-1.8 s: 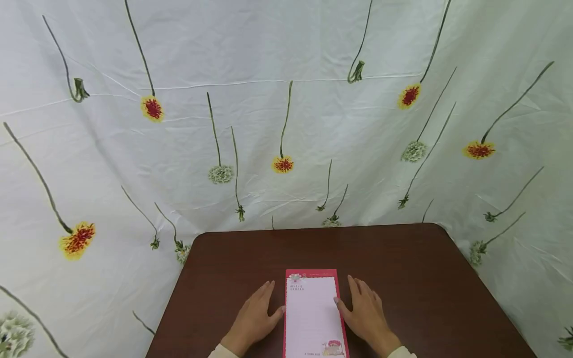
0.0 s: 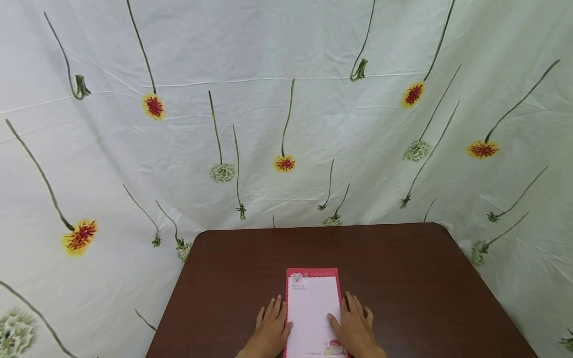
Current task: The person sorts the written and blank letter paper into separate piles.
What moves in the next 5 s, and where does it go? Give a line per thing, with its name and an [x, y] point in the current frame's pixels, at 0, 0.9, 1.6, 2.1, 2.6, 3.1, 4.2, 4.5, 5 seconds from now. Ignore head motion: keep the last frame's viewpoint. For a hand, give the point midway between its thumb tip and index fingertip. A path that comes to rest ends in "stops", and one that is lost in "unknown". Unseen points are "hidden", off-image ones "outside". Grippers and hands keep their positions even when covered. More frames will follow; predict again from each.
red-bordered letter sheet with two written lines: [314, 315] [311, 313] [278, 303] [253, 309] [238, 313] [235, 317] stops
left hand: [278, 311] [275, 308] [239, 305] [214, 314] [198, 319] [194, 324] [210, 307] [236, 298] [274, 297]
right hand: [324, 308] [326, 301] [297, 293] [271, 296] [258, 300] [255, 302] [257, 295] [269, 286] [300, 275]

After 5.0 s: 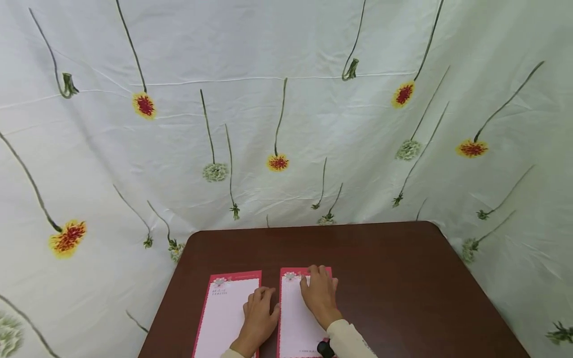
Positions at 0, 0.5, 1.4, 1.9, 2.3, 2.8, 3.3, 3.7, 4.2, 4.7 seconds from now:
blank red-bordered letter sheet: [308, 313] [308, 313] [308, 313] [308, 313] [309, 312] [309, 311] [308, 309] [308, 309] [309, 308] [317, 301]
left hand: [267, 297] [274, 304] [274, 307] [274, 307] [274, 306] [274, 302] [274, 302] [273, 303] [275, 300] [282, 295]
right hand: [294, 274] [317, 290] [317, 295] [318, 296] [319, 293] [321, 291] [319, 291] [319, 291] [320, 289] [329, 281]

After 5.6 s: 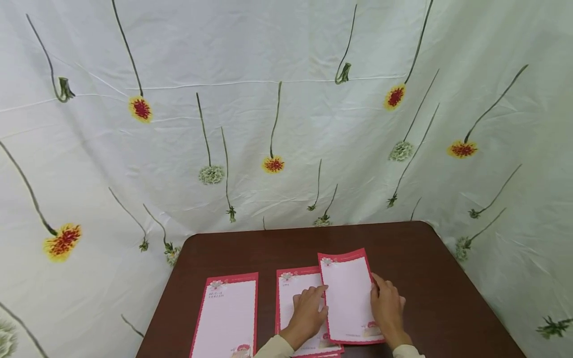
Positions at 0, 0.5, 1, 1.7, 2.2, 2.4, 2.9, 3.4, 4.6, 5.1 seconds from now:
blank red-bordered letter sheet: [349, 297] [367, 299] [373, 300] [375, 303] stops
left hand: [317, 297] [333, 297] [341, 300] [345, 307] [343, 309] [343, 310] [342, 315] [342, 315] [297, 297] [273, 299]
right hand: [362, 279] [378, 282] [386, 282] [389, 287] [388, 290] [388, 290] [389, 292] [389, 293] [329, 283] [320, 292]

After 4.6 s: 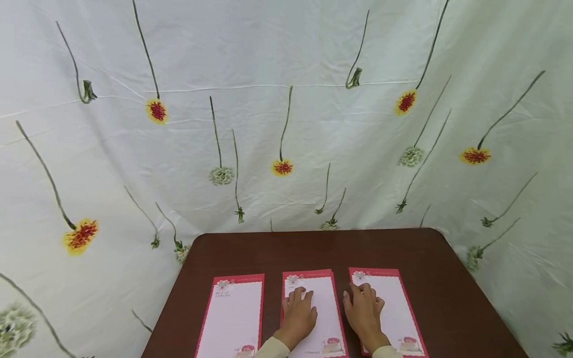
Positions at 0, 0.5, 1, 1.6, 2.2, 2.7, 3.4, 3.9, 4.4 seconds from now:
red-bordered letter sheet with one written word: [312, 314] [312, 314] [312, 314] [312, 314] [311, 315] [311, 312] [296, 307] [274, 305] [251, 309]
left hand: [303, 300] [279, 301] [276, 304] [276, 304] [276, 303] [274, 298] [259, 292] [236, 292] [213, 296]
right hand: [335, 287] [326, 295] [325, 300] [323, 300] [323, 300] [324, 297] [309, 290] [289, 288] [266, 293]

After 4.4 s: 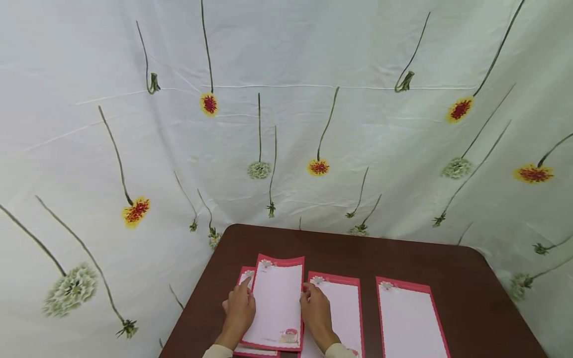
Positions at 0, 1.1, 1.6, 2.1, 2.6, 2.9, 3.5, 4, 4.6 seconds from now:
red-bordered letter sheet with one written word: [276, 302] [257, 308] stops
left hand: [241, 284] [221, 292] [223, 295] [222, 298] [221, 299] [221, 298] [259, 294] [292, 305] [296, 310]
right hand: [291, 288] [271, 293] [270, 297] [271, 300] [270, 303] [272, 301] [310, 291] [338, 304] [344, 312]

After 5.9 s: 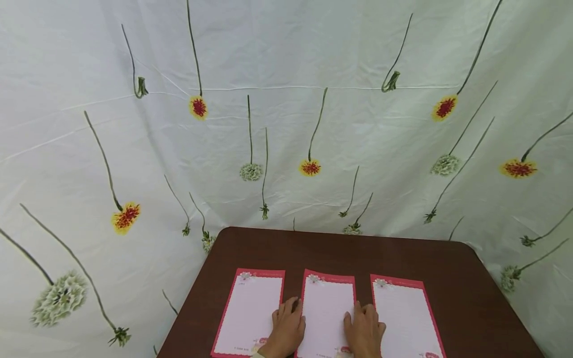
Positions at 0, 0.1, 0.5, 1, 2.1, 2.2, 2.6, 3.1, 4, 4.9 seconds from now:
blank red-bordered letter sheet: [327, 317] [327, 317] [327, 318] [327, 317] [364, 308] [370, 308] [387, 313] [402, 317] [405, 322] [404, 324]
left hand: [293, 309] [293, 308] [293, 311] [294, 306] [331, 306] [336, 308] [354, 317] [369, 326] [375, 335] [375, 339]
right hand: [340, 308] [341, 308] [341, 307] [342, 305] [378, 294] [383, 294] [402, 298] [418, 304] [424, 310] [423, 318]

